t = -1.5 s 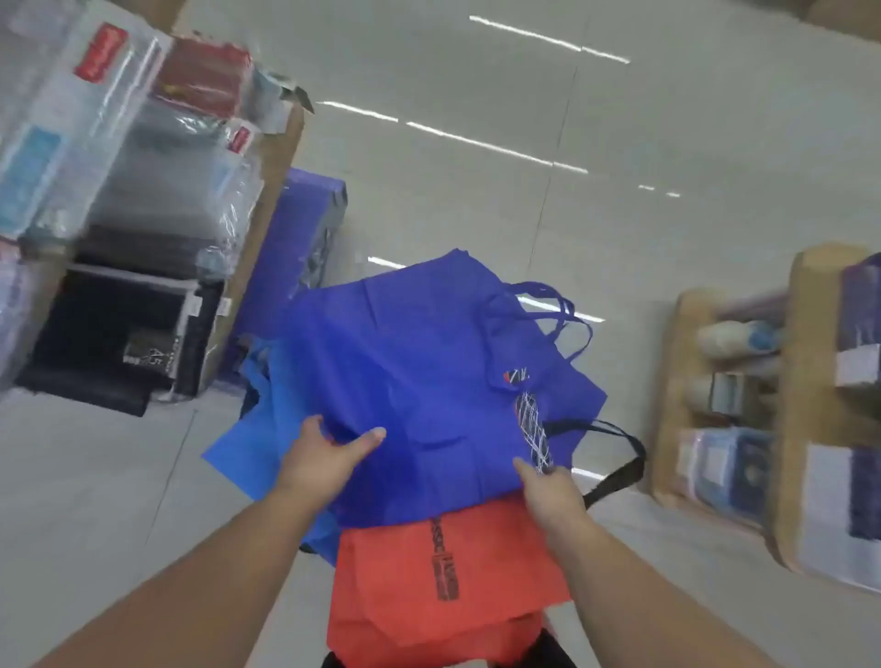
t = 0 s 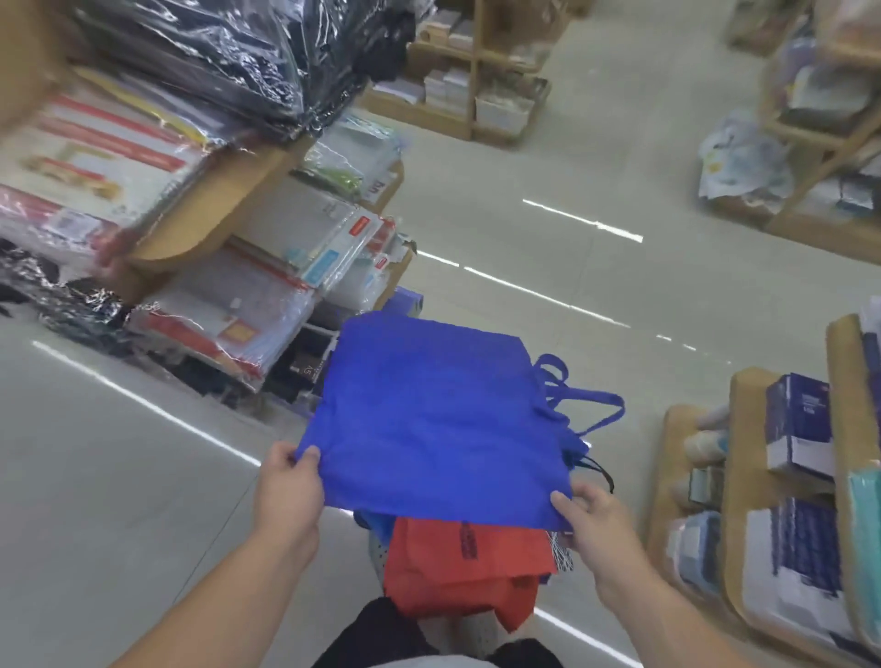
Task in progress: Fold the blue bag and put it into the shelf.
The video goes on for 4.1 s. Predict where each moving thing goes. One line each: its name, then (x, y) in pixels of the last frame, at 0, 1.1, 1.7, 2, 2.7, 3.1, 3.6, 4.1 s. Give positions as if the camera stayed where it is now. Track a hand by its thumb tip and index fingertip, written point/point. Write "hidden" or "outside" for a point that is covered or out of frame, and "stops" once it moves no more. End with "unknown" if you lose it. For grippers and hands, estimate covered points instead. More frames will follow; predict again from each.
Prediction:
royal blue tote bag: (440, 420) outside outside outside outside outside outside outside
left hand: (312, 449)/(313, 462) outside outside outside outside outside outside outside
right hand: (556, 499)/(549, 496) outside outside outside outside outside outside outside

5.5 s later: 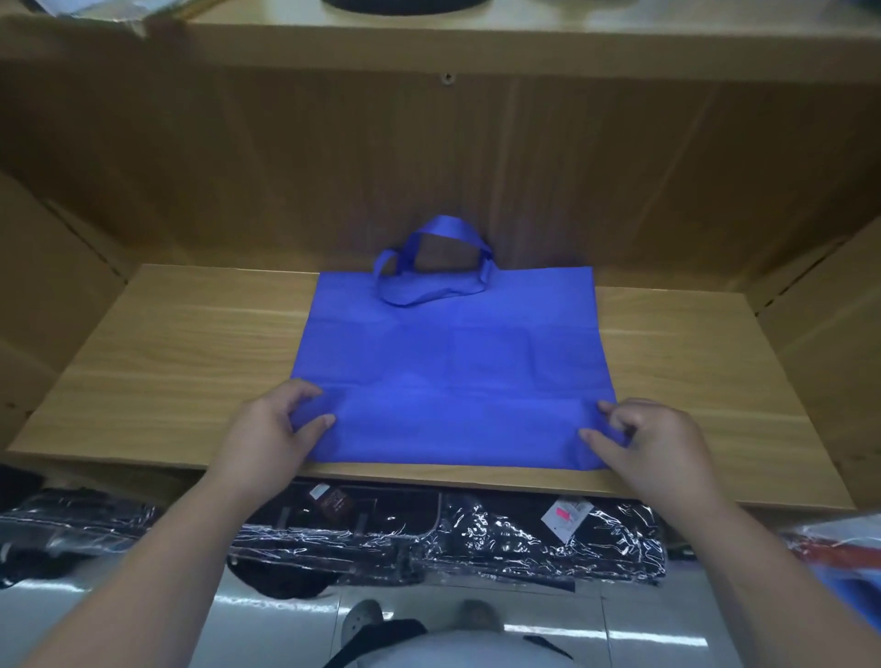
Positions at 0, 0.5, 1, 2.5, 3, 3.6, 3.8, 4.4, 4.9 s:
royal blue tote bag: (454, 368) (433, 371) (436, 382) (431, 413) (431, 420) (410, 438) (404, 442) (409, 428) (399, 416)
left hand: (330, 418)/(319, 398) (317, 448)/(321, 427) (294, 456)/(297, 432) (286, 472)/(303, 428) (301, 411)/(296, 429) (347, 438)/(347, 417) (356, 448)/(345, 418) (371, 460)/(347, 412) (361, 433)/(341, 396)
right hand: (587, 443)/(636, 453) (549, 458)/(544, 429) (580, 467)/(569, 445) (577, 487)/(559, 432) (559, 402)/(579, 411) (464, 434)/(428, 392) (453, 404)/(408, 362) (471, 288)/(477, 268) (414, 435)/(413, 389)

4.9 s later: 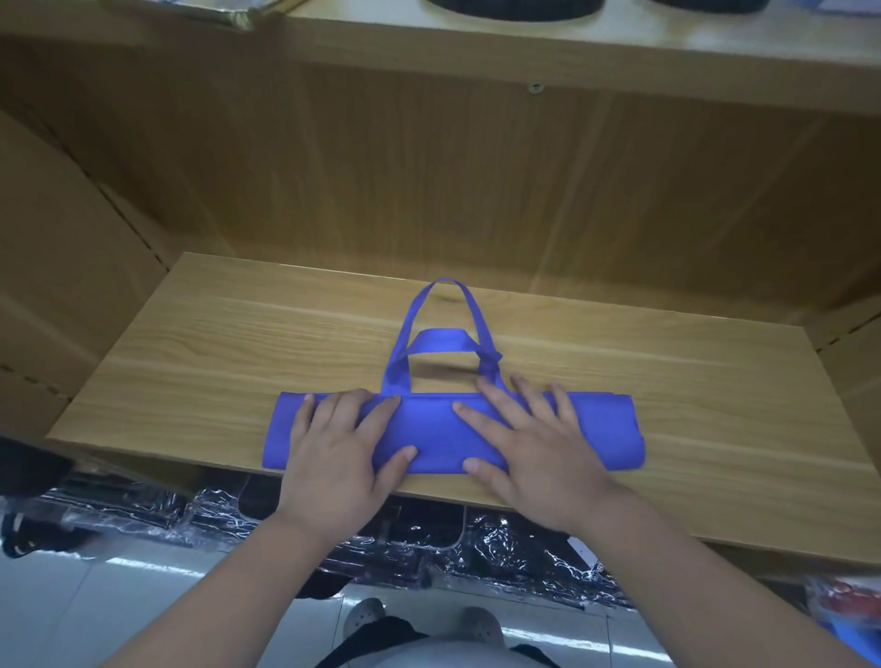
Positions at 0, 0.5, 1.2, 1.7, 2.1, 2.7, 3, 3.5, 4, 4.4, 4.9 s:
royal blue tote bag: (447, 432) (449, 457) (444, 444) (445, 444) (389, 414) (453, 426) (442, 426) (446, 434) (444, 442) (451, 459) (442, 441)
left hand: (409, 448)/(386, 406) (399, 451)/(382, 402) (391, 436)/(372, 392) (346, 427)/(285, 422) (294, 349)/(275, 337) (429, 409)/(447, 376) (491, 451)/(491, 421) (484, 521)/(475, 436) (456, 524)/(465, 457) (445, 506)/(448, 470) (426, 449)/(421, 398)
right hand: (467, 456)/(460, 405) (477, 429)/(474, 409) (451, 464)/(435, 424) (452, 471)/(431, 450) (376, 488)/(369, 418) (507, 486)/(500, 424) (531, 450)/(528, 394) (520, 467)/(506, 451) (512, 529)/(484, 467) (493, 534)/(484, 483) (449, 434)/(469, 428)

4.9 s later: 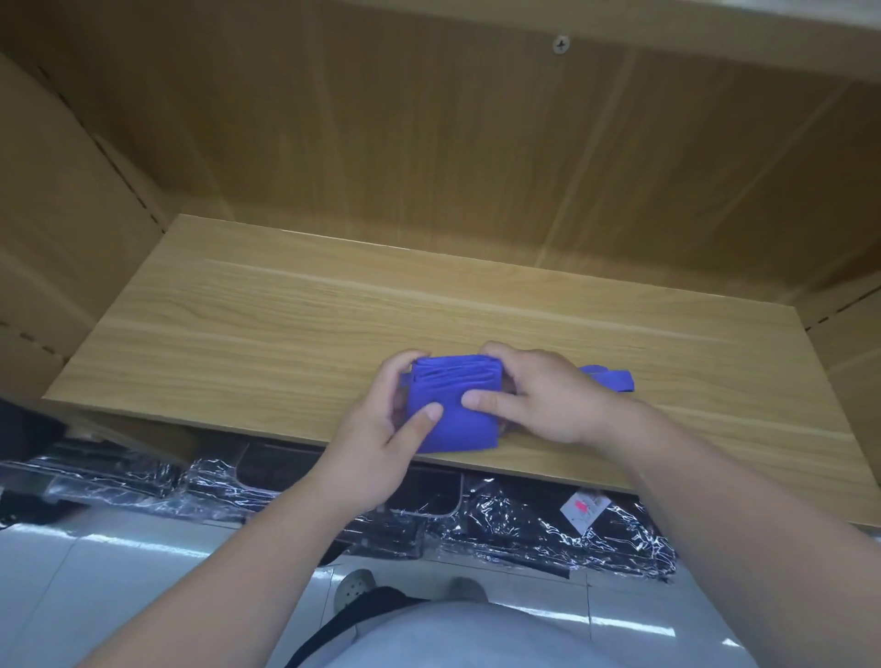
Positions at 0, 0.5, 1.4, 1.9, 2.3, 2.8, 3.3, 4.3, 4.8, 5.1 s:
royal blue tote bag: (454, 404) (457, 422) (479, 408) (420, 382) (415, 358) (462, 406) (457, 388) (518, 432) (545, 383) (511, 373)
left hand: (439, 410)/(435, 361) (444, 408)/(434, 385) (488, 382)/(476, 373) (412, 347)/(406, 350) (392, 323)/(387, 334) (455, 371)/(466, 369) (455, 355)/(447, 357) (536, 413)/(533, 398) (547, 378)/(552, 340) (522, 337)/(493, 311)
right hand: (460, 397)/(480, 392) (459, 396)/(453, 380) (473, 403)/(470, 366) (557, 416)/(559, 413) (537, 528)/(576, 499) (622, 327)/(543, 303) (635, 367)/(635, 269) (529, 415)/(533, 401) (563, 352)/(545, 321) (527, 357)/(522, 335)

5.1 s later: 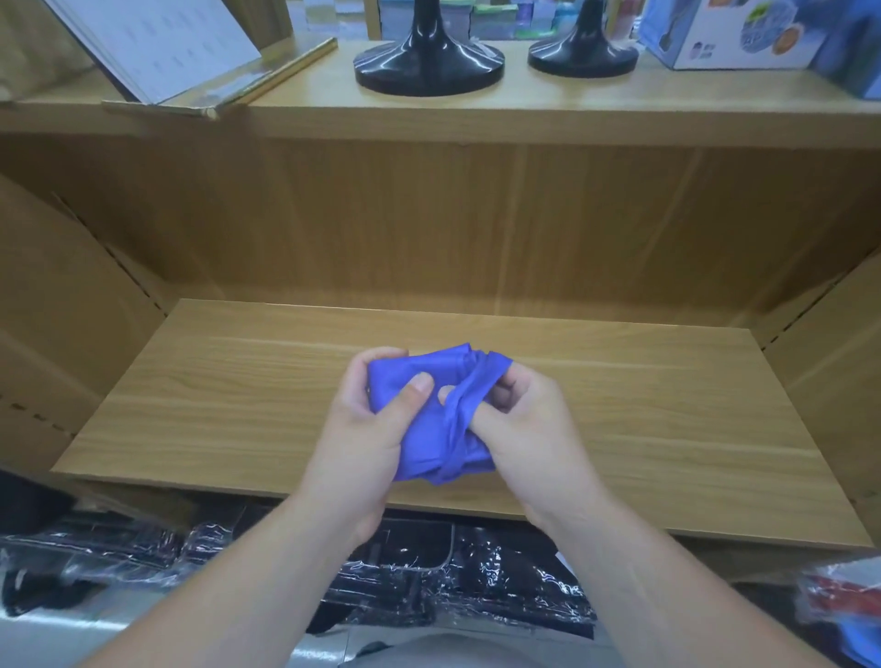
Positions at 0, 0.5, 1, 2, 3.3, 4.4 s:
royal blue tote bag: (434, 413) (437, 458) (448, 464) (466, 417) (189, 361) (150, 304)
left hand: (438, 381)/(416, 360) (443, 435)/(433, 430) (448, 446)/(458, 427) (485, 437)/(462, 389) (182, 416)/(194, 373) (180, 354)/(154, 302)
right hand: (448, 398)/(442, 379) (447, 444)/(443, 413) (464, 463)/(450, 432) (478, 372)/(479, 367) (217, 352)/(233, 336) (241, 349)/(268, 324)

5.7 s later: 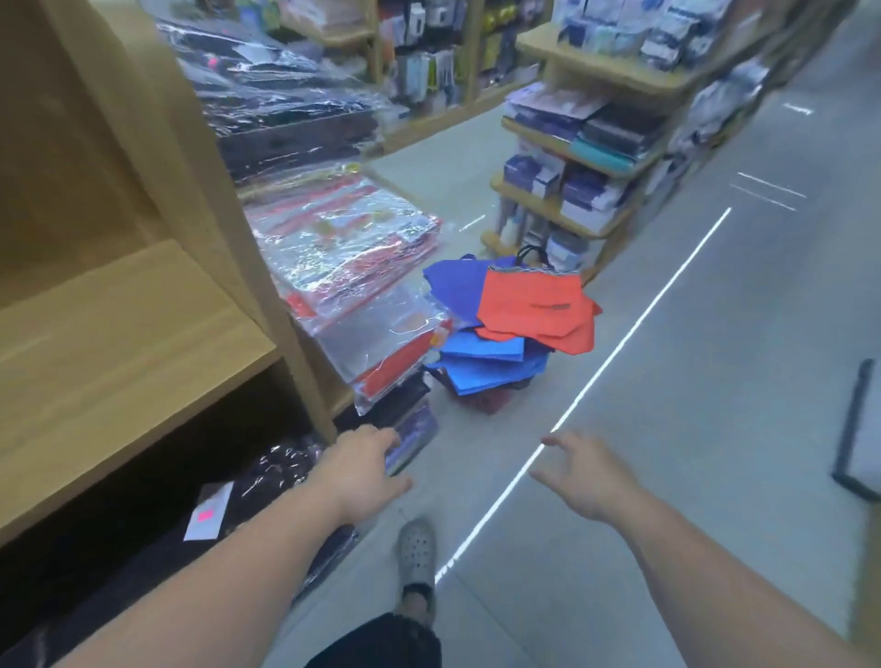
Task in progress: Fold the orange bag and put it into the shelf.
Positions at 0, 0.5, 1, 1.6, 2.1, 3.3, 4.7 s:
orange tote bag with black handles and patterned trim: (531, 302) (531, 302) (531, 302) (533, 300) (528, 278) (593, 214) outside
left hand: (415, 483)/(401, 451) (521, 308)/(503, 305) (523, 284)/(503, 288) (530, 310)/(515, 321) (517, 292)/(508, 300) (596, 236)/(560, 211) outside
right hand: (528, 467)/(541, 439) (587, 325)/(596, 319) (589, 280)/(592, 282) (559, 281)/(566, 287) (562, 266)/(563, 260) (669, 158)/(612, 147) outside

